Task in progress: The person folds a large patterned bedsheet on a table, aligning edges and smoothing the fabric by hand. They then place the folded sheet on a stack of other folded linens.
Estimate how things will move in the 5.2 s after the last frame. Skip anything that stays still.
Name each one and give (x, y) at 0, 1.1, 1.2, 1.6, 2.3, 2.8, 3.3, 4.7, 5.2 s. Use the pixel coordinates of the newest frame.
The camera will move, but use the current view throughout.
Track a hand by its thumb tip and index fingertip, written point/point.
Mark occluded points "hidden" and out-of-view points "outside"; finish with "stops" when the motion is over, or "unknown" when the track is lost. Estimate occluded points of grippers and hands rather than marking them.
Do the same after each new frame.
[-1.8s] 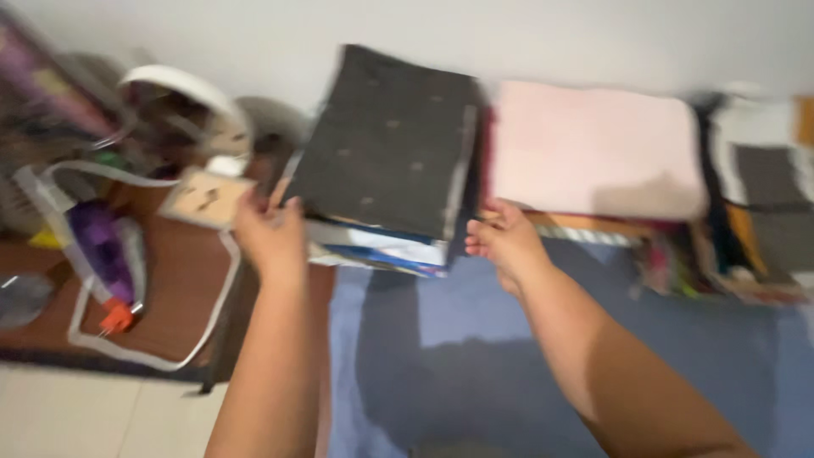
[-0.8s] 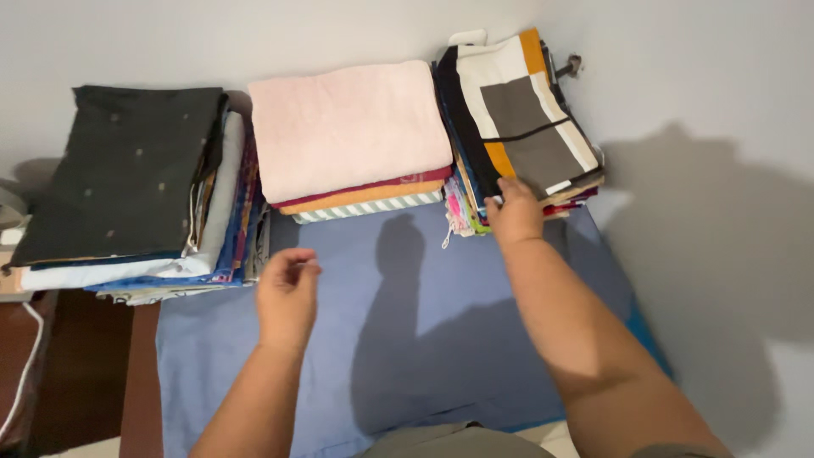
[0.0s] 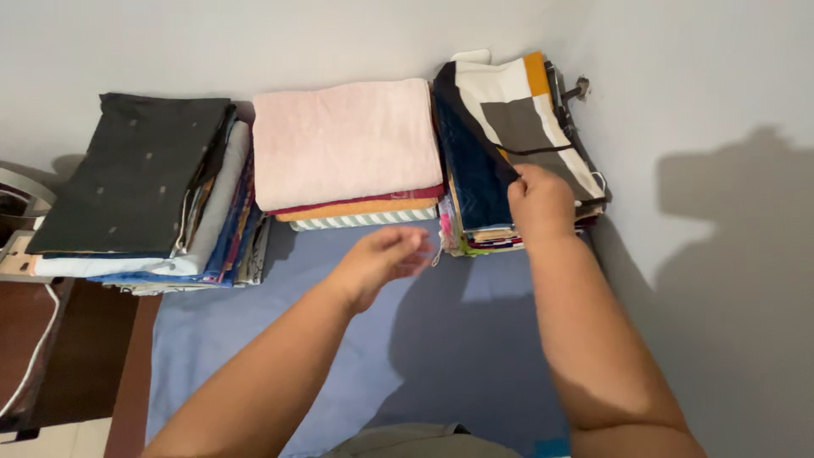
black, white, gray and orange striped folded cloth: (524, 127) (436, 212) (410, 219) (261, 278) (101, 149) (128, 151) (110, 165) stops
navy chevron folded cloth: (477, 172) (477, 172) (477, 172) (477, 172) (477, 172) (477, 172) (477, 172) (500, 126) (455, 198)
left hand: (413, 236)/(425, 236) (385, 234)/(405, 219) (350, 243)/(371, 223) (140, 274)/(162, 260) (51, 187)/(54, 180) (77, 203)/(71, 201) (82, 282)/(85, 284) (352, 236)/(363, 237) (412, 236)/(424, 235)
right hand: (516, 181)/(516, 168) (493, 262)/(477, 262) (486, 259)/(477, 257) (387, 247)/(379, 251) (153, 187)/(161, 163) (184, 198)/(211, 174) (353, 206)/(358, 201) (501, 175)/(503, 166) (417, 272)/(415, 255)

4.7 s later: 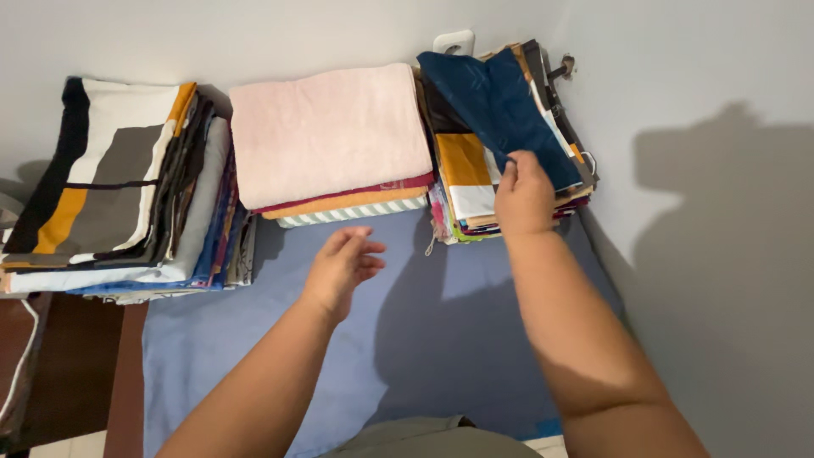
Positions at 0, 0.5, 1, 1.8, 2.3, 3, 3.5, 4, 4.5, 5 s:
navy chevron folded cloth: (502, 114) (463, 190) (452, 197) (258, 209) (52, 63) (104, 145) (89, 154) stops
charcoal, cream and orange color-block folded cloth: (468, 159) (468, 159) (468, 159) (468, 159) (468, 159) (468, 159) (468, 159) (479, 127) (488, 123) (431, 162)
left hand: (361, 231)/(370, 232) (421, 229)/(432, 227) (400, 231)/(418, 222) (41, 206)/(85, 186) outside (28, 213)/(20, 216) (131, 289)/(124, 287) (237, 266)/(235, 260) (268, 257)/(271, 256) (359, 196)/(401, 217)
right hand: (506, 164)/(508, 154) (430, 265)/(427, 248) (504, 254)/(490, 255) (297, 158)/(299, 157) (80, 143)/(98, 129) (148, 208)/(167, 199) (371, 228)/(371, 225) (468, 204)/(480, 195) (489, 176)/(493, 171) (440, 217)/(441, 214)

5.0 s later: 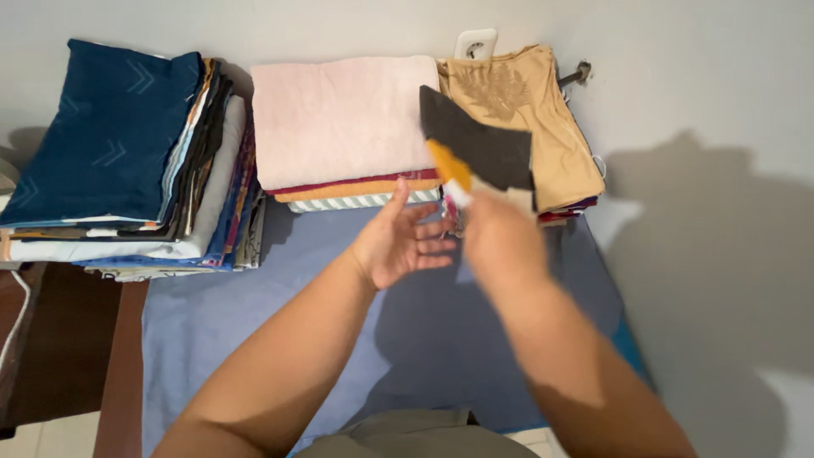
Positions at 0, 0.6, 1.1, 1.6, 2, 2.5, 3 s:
charcoal, cream and orange color-block folded cloth: (481, 159) (460, 199) (373, 254) outside (154, 130) (133, 127) (145, 131)
left hand: (401, 188)/(438, 211) (414, 217)/(432, 206) (231, 270)/(258, 243) outside (62, 185)/(68, 172) (22, 182)/outside (163, 189)/(153, 154)
right hand: (479, 213)/(479, 210) (518, 251)/(502, 252) (456, 264)/(450, 268) (103, 12)/outside (179, 192)/(194, 163) (205, 150)/(231, 126) (208, 82)/(212, 62)

